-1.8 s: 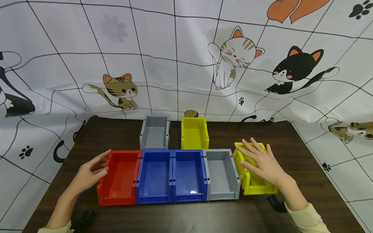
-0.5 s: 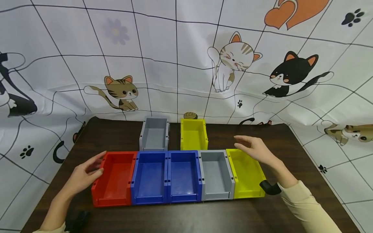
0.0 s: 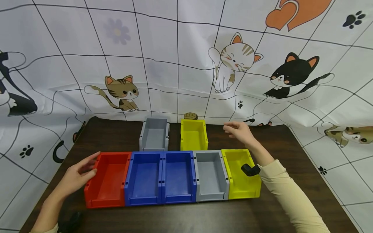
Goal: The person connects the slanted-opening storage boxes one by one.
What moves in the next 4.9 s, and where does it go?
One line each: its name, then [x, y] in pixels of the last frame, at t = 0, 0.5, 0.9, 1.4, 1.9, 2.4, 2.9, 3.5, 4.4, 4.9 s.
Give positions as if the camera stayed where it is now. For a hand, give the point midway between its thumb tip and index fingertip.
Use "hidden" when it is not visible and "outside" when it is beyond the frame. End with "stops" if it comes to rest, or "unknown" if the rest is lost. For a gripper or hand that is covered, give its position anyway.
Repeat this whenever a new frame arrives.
yellow storage box: [194, 135] [194, 135] [194, 135] [194, 135] [200, 132] [219, 126] [239, 131] [263, 144] [275, 166] [272, 165]
right hand: [221, 126] [208, 121] [203, 123] [201, 127] [207, 122] [226, 115] [246, 118] [269, 131] [281, 149] [277, 149]

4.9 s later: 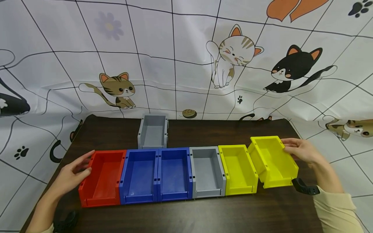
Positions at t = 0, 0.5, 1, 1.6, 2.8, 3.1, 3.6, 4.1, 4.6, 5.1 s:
right hand: [277, 145] [277, 146] [276, 144] [277, 147] [280, 146] [280, 147] [278, 145] [278, 146] [278, 147] [258, 143]

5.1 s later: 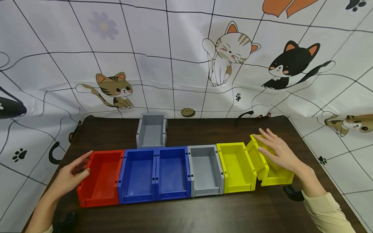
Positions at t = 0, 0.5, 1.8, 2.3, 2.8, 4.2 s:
yellow storage box: [270, 161] [271, 160] [264, 165] [262, 168] stops
right hand: [256, 140] [251, 144] [244, 151] [239, 138] [218, 123] [164, 118]

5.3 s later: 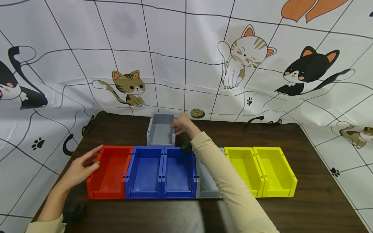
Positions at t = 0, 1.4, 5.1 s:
gray storage box: [161, 130] [212, 118] hidden
right hand: [171, 125] [223, 110] unknown

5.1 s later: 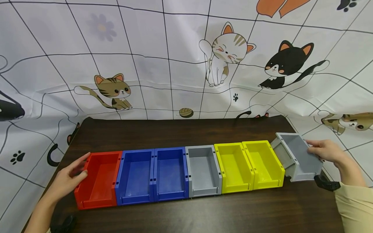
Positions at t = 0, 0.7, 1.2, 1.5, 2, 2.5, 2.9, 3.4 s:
gray storage box: hidden [297, 157] [297, 158] [297, 157] [296, 158] [290, 163] stops

